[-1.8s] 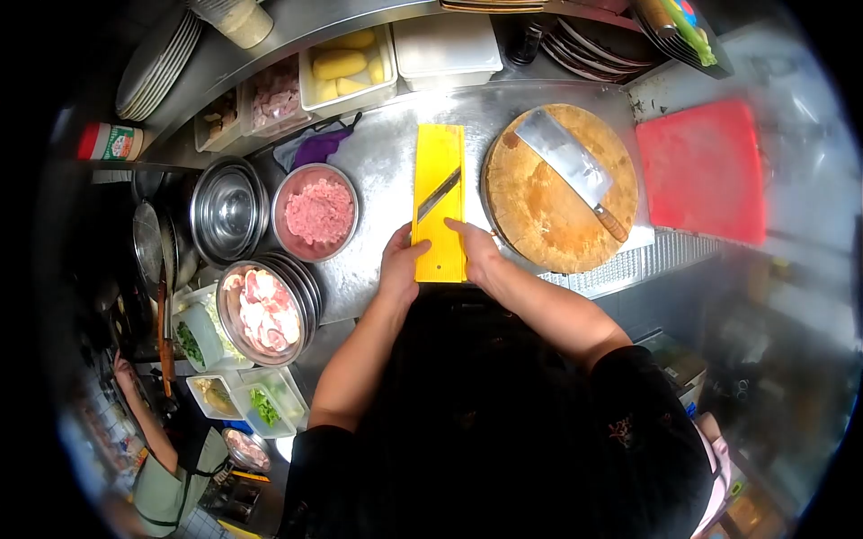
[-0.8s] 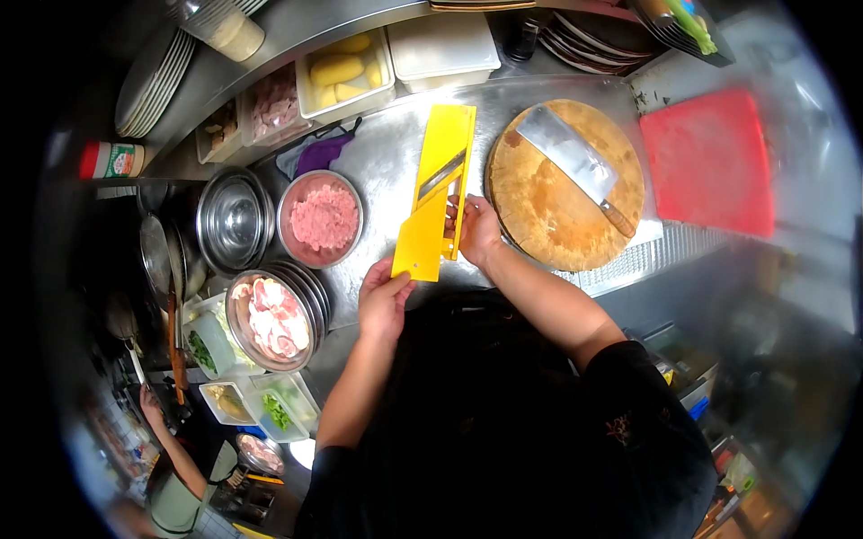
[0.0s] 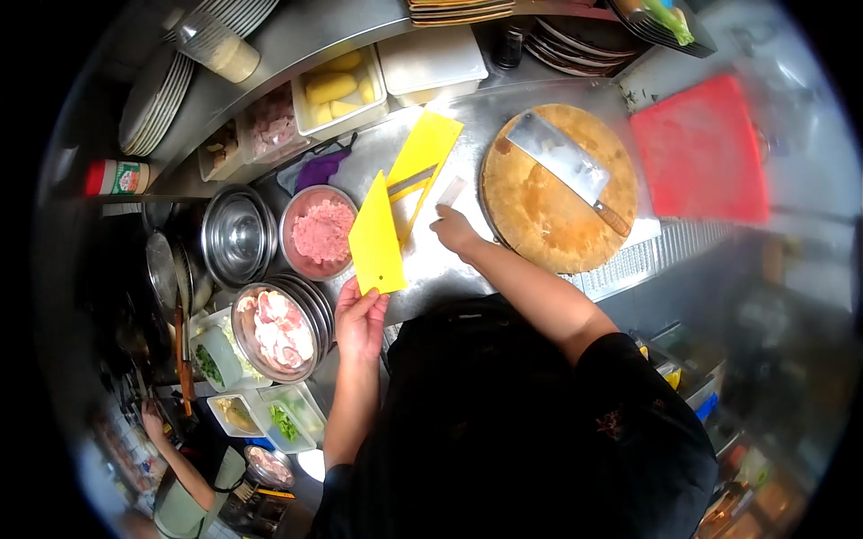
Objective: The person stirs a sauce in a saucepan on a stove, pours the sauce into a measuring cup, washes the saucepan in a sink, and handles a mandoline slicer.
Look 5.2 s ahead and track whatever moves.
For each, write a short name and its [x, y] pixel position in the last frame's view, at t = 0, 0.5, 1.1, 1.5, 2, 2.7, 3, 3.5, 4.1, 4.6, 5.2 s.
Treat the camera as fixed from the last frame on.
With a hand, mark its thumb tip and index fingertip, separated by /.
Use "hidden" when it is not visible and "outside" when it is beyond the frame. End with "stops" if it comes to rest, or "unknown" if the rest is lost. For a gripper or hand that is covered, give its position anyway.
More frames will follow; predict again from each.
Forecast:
yellow mandoline slicer frame: [418, 172] [418, 172] [418, 172] [414, 175] [413, 189] [544, 171] [606, 177] [616, 184] [518, 168] [414, 216] [362, 221]
yellow angled mandoline insert plate: [376, 241] [484, 174] [695, 9] stops
small rectangular metal plate: [452, 190] [452, 190] [452, 190] [452, 190] [452, 190] [452, 190] [452, 190] [452, 190] [452, 190] [452, 190] [450, 211]
left hand: [373, 289]/[364, 272] [422, 255]/[414, 234] [432, 257]/[427, 250] [411, 235]/[387, 209] [428, 240]/[386, 212] [517, 252]/[480, 189] [542, 257]/[525, 190] [549, 251]/[551, 200] [473, 199]/[451, 157] [392, 243]/[383, 230] [364, 254]/[363, 250]
right hand: [431, 223]/[436, 207] [497, 218]/[492, 201] [724, 30]/[730, 35] [544, 179]/[540, 158] [436, 234]/[436, 230] [517, 246]/[514, 230] [617, 214]/[601, 183] [658, 176]/[645, 164] [553, 153]/[545, 124] [503, 157]/[503, 131] [449, 206]/[448, 196]

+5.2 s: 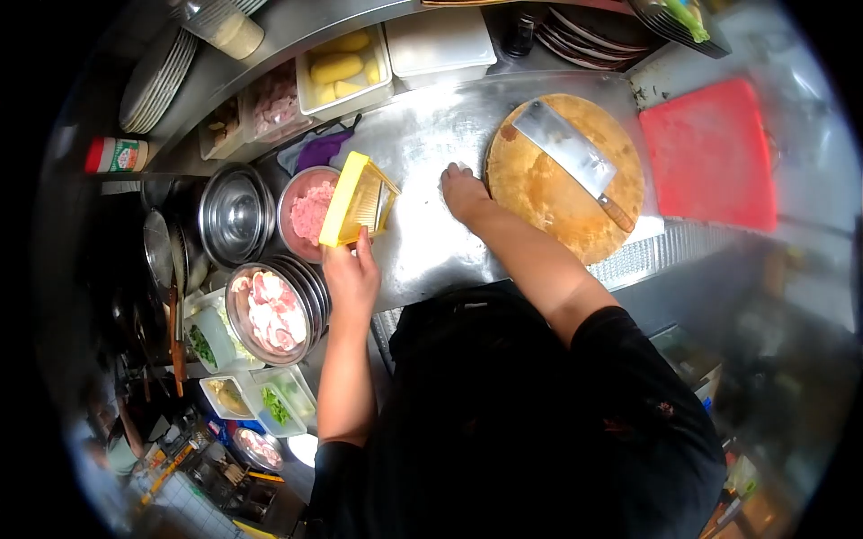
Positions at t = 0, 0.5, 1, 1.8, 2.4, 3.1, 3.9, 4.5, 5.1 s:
yellow mandoline slicer frame: [360, 201] [358, 218] [382, 216] [569, 379] [743, 320] [785, 319] [818, 278] [820, 227] [830, 214]
small rectangular metal plate: [452, 197] [449, 218] [567, 262] hidden hidden hidden hidden hidden hidden
left hand: [361, 236]/[360, 231] [359, 235]/[361, 228] [354, 258]/[347, 231] [550, 421]/[544, 408] [736, 321]/[738, 316] [789, 303]/[788, 302] [820, 267]/[820, 266] [822, 222]/[821, 220] [831, 209]/[830, 208]
right hand: [451, 191]/[450, 181] [455, 222]/[459, 221] [574, 272]/[571, 259] unknown

